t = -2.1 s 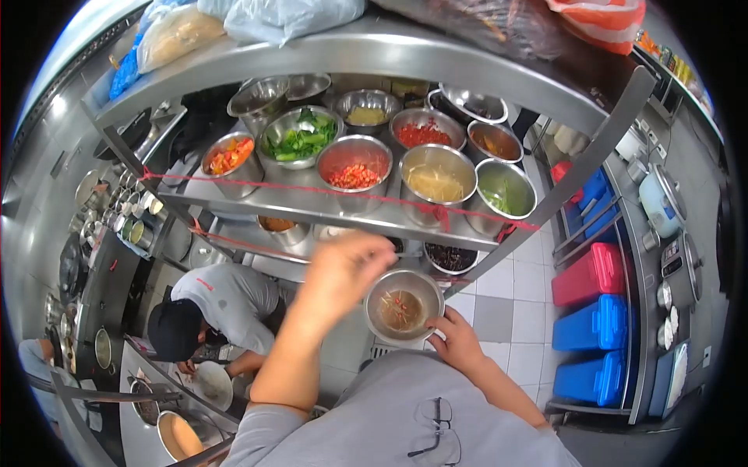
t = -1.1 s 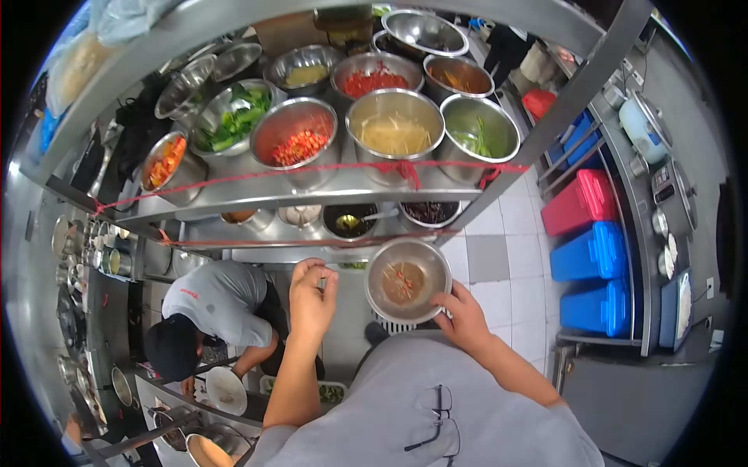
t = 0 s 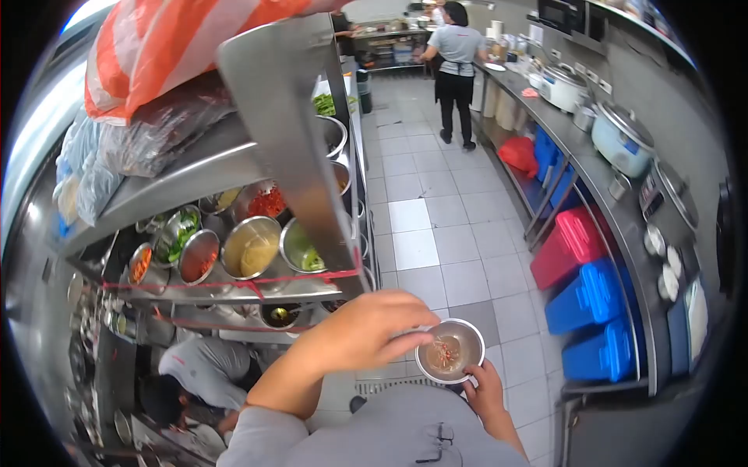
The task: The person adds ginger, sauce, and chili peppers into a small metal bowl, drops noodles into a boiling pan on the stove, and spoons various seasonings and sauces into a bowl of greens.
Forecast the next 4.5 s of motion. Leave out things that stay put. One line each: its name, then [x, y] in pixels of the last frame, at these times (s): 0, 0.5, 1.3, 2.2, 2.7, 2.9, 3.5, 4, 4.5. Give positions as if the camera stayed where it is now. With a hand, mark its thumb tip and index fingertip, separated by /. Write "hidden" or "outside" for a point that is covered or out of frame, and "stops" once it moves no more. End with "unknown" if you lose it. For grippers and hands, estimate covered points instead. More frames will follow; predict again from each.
small metal bowl with ginger and chili: [450, 350] [521, 246] [470, 111] [377, 62] [352, 55] [346, 59] [340, 52] [348, 42] [358, 43]
left hand: [424, 333]/[428, 318] [475, 256]/[471, 239] [437, 125]/[429, 124] [312, 77]/[307, 76] [290, 98]/[287, 100] [289, 96]/[287, 97] [297, 76]/[295, 78] [342, 44]/[342, 43] [331, 58]/[329, 59]
right hand: [463, 379]/[466, 368] [526, 287]/[527, 276] [486, 146]/[486, 139] [394, 79]/[392, 75] [369, 66]/[367, 64] [365, 69]/[362, 66] [357, 66]/[353, 63] [359, 61]/[356, 57] [370, 60]/[368, 57]

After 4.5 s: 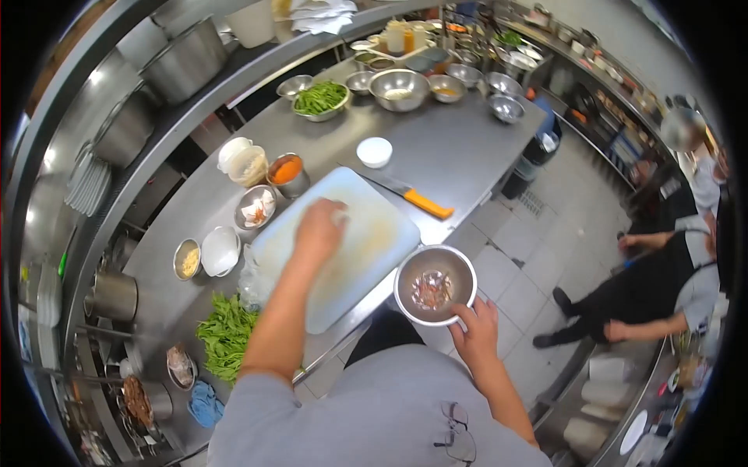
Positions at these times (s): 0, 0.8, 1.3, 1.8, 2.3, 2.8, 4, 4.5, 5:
small metal bowl with ginger and chili: [435, 285] [355, 141] [344, 121] [302, 126] [369, 70] hidden hidden hidden hidden
left hand: [339, 210]/[337, 205] [272, 143]/[273, 141] [338, 162]/[337, 165] [308, 145]/[308, 146] [447, 106]/[436, 103] [564, 108]/[569, 95] [531, 47]/[527, 44] [504, 13]/[502, 2] [495, 18]/[487, 18]
right hand: [449, 320]/[453, 307] [405, 201]/[399, 182] [386, 174]/[380, 160] [493, 190]/[497, 173] [557, 323]/[563, 321] [608, 209]/[610, 212] [600, 109]/[601, 112] [546, 64]/[543, 66] [499, 4]/[497, 4]

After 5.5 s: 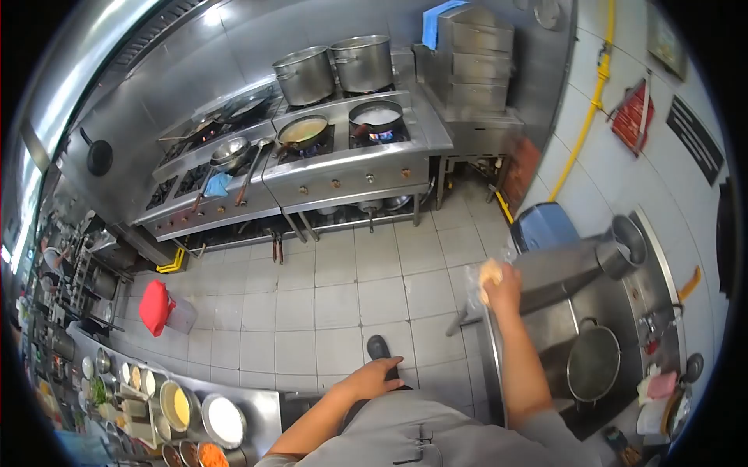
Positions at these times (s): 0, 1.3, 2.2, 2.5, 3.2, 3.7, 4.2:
clear plastic noodle bag: [489, 278] [339, 109] [425, 115] [425, 119] [417, 110] [417, 113] [362, 152]
bundle of yellow noodles: [490, 276] [339, 122] [370, 97] [371, 95] [368, 92] [374, 118] [374, 118]
left hand: [403, 381]/[401, 355] [314, 105]/[329, 103] [369, 75]/[365, 78] [369, 69]/[366, 70] [365, 63]/[363, 65] [342, 129]/[339, 129] [358, 145]/[360, 148]
right hand: [488, 280]/[503, 262] [344, 96]/[344, 96] [446, 95]/[447, 97] [441, 101]/[443, 103] [428, 98]/[430, 96] [405, 118]/[405, 115] [363, 141]/[363, 137]

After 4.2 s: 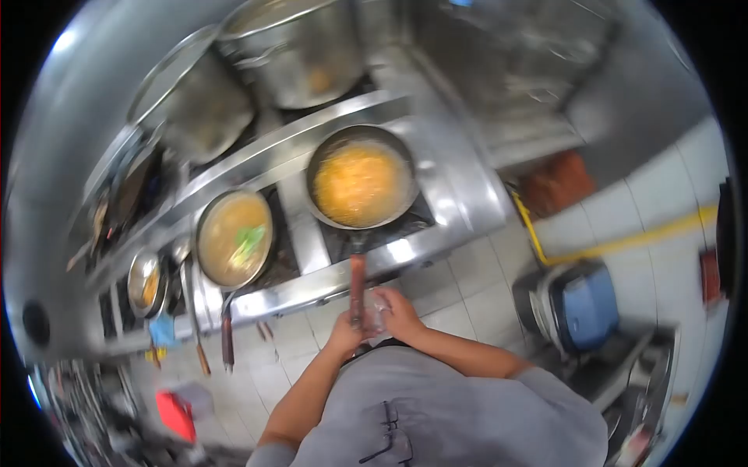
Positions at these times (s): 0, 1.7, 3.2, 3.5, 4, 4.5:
blue swing lid of trash bin: [588, 306] [614, 304] [583, 332] stops
stove burner knob: hidden hidden [263, 342] [263, 342] [270, 319] [267, 323]
left hand: [367, 314]/[368, 310] [355, 367]/[357, 367] [388, 292]/[380, 295] [360, 327]/[357, 311] [277, 311]/[271, 312] [278, 311]/[273, 310]
right hand: [376, 309]/[372, 295] [559, 331]/[569, 332] [497, 374]/[500, 370] [502, 360]/[505, 355] [490, 379]/[494, 372] [492, 381]/[491, 377]

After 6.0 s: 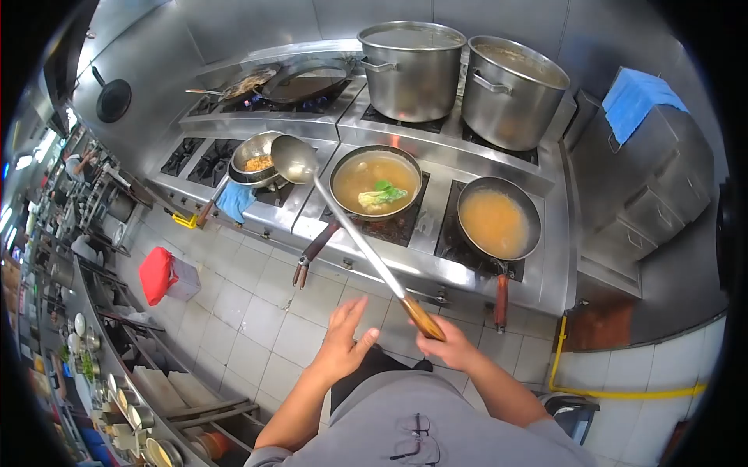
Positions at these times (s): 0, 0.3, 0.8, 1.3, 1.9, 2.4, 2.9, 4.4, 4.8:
long metal ladle with wooden handle: [351, 228] [392, 221] [412, 231] [416, 208] [412, 206] [409, 205] [402, 209] hidden [386, 218]
squeeze bottle of dark sauce: hidden hidden hidden hidden hidden hidden hidden [125, 435] [104, 429]
left hand: [376, 329]/[365, 297] [326, 262]/[314, 243] [320, 243]/[314, 234] [314, 240]/[309, 230] [291, 238]/[305, 238] [302, 402]/[298, 407] [307, 438]/[305, 441] [117, 419]/[118, 428] [99, 401]/[94, 413]
right hand: [416, 342]/[410, 321] [418, 315]/[424, 300] [434, 280]/[429, 252] [418, 268]/[425, 244] [422, 264]/[432, 240] [429, 268]/[434, 245] [415, 274]/[417, 245] [215, 319]/[217, 305] [263, 361]/[271, 348]

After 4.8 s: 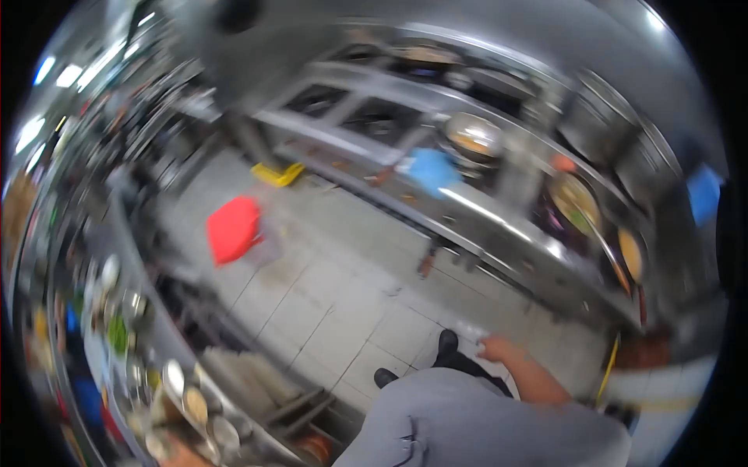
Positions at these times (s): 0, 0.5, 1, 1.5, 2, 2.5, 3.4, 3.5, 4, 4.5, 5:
long metal ladle with wooden handle: [601, 243] [601, 243] [610, 227] [612, 227] [601, 230] hidden hidden hidden hidden hidden hidden
squeeze bottle of dark sauce: [159, 446] [452, 222] [553, 199] [498, 251] [315, 386] [181, 462] [164, 409] stops
empty steel mixing bowl: [134, 305] [134, 305] [134, 305] [134, 305] [134, 305] [134, 305] [134, 305] [134, 305] [129, 288] [109, 357] [96, 351]
left hand: [169, 416]/[155, 433] [516, 227]/[505, 185] [583, 210]/[573, 179] [536, 243]/[511, 217] [324, 384]/[285, 391] [168, 452]/outside [140, 319]/[125, 324] [133, 301]/[122, 308] [127, 297]/[125, 298] [111, 347]/[107, 349] [96, 342]/[96, 349]
right hand: [477, 355]/[479, 340] [615, 262]/[624, 253] [622, 269]/[622, 267] [618, 276]/[622, 264] [500, 277]/[493, 257] [381, 330]/[370, 310] [193, 267]/[188, 264] [189, 270]/[186, 268] [240, 244]/[243, 241] [206, 242]/[210, 239] [222, 246]/[227, 244]

